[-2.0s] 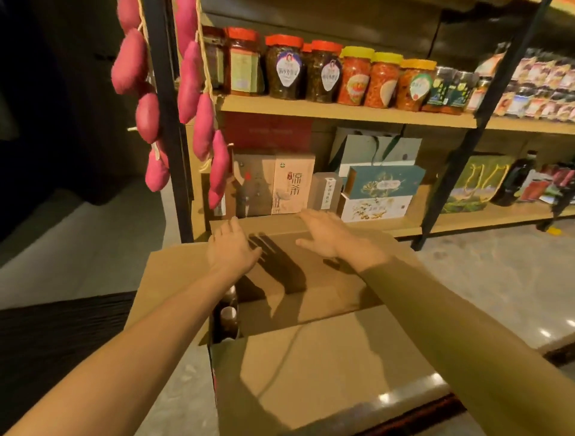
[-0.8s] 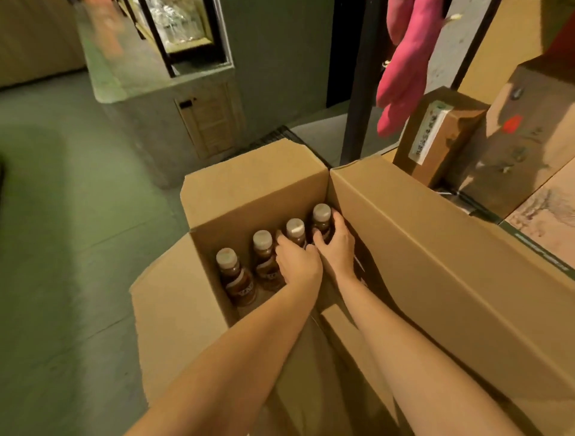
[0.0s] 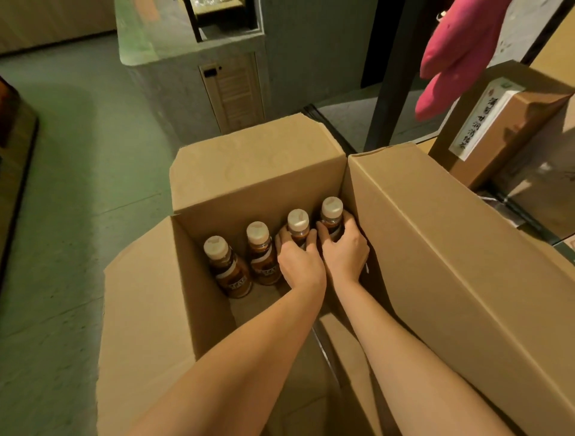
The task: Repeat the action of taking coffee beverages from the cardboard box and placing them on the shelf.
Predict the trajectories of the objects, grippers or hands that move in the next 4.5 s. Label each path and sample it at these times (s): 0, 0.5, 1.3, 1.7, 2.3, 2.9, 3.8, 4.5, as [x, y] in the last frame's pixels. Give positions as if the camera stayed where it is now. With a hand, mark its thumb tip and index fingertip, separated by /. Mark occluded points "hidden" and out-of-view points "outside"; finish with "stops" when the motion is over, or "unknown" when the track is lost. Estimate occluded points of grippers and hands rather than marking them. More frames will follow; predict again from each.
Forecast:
Nescafe coffee bottle: [332, 223] [318, 157] outside outside outside outside outside outside
Nescafe coffee bottle: [299, 235] [275, 178] outside outside outside outside outside outside
left hand: [309, 233]/[292, 229] [293, 165]/[274, 149] outside outside outside outside outside outside
right hand: [321, 221]/[336, 210] [303, 143]/[329, 117] outside outside outside outside outside outside

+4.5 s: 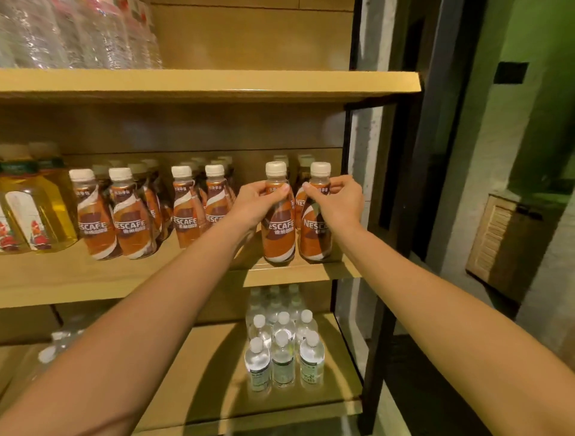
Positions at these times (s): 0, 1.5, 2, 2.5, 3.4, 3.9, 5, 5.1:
Nescafe coffee bottle: [315, 214] [310, 199] [311, 197] [318, 200] hidden hidden hidden hidden
Nescafe coffee bottle: [278, 214] [282, 201] [285, 198] [290, 200] hidden hidden hidden hidden
left hand: [289, 188]/[287, 186] [293, 226]/[275, 234] [295, 228]/[267, 222] [406, 257]/[392, 244] unknown
right hand: [305, 182]/[325, 182] [302, 231]/[318, 238] [301, 230]/[319, 230] [384, 274]/[382, 261] unknown

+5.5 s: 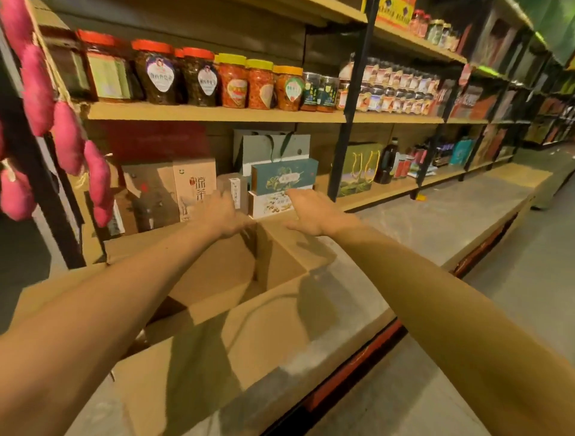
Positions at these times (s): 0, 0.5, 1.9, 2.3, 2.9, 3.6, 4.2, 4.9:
Nescafe coffee bottle: hidden [149, 336] [150, 337] [148, 331] [116, 237] hidden hidden hidden
Nescafe coffee bottle: hidden [141, 353] hidden hidden [89, 278] hidden hidden hidden
left hand: [255, 217]/[230, 191] [157, 216]/[128, 201] unknown
right hand: [278, 221]/[285, 195] [183, 213]/[173, 186] [143, 356]/[120, 357] [140, 350]/[125, 351] [53, 254]/[34, 244] unknown

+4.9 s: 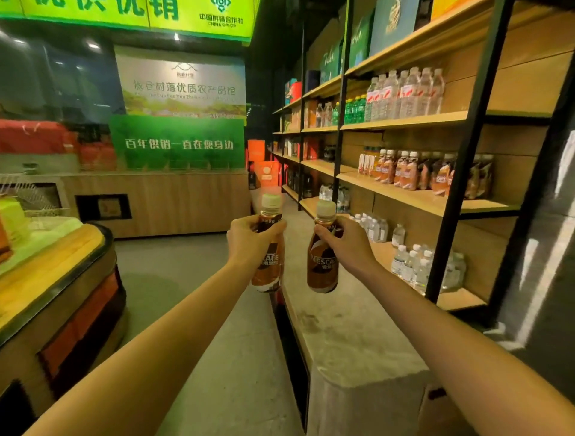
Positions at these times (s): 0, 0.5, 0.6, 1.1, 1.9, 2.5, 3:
Nescafe coffee bottle: [323, 248] [357, 204] [367, 199] [413, 180] [438, 177] [451, 181] [456, 183]
Nescafe coffee bottle: [268, 244] [326, 196] [336, 191] [388, 173] [427, 175] [436, 178] [440, 179]
left hand: [288, 216]/[279, 214] [337, 184]/[334, 184] [349, 177]/[345, 177] [397, 162]/[395, 163] [434, 163]/[436, 164] [429, 193]/[425, 197] [433, 194]/[427, 197]
right hand: [316, 220]/[319, 218] [354, 189]/[357, 192] [365, 183]/[369, 186] [412, 167]/[417, 168] [437, 165]/[447, 166] [432, 192]/[443, 204] [438, 195]/[451, 205]

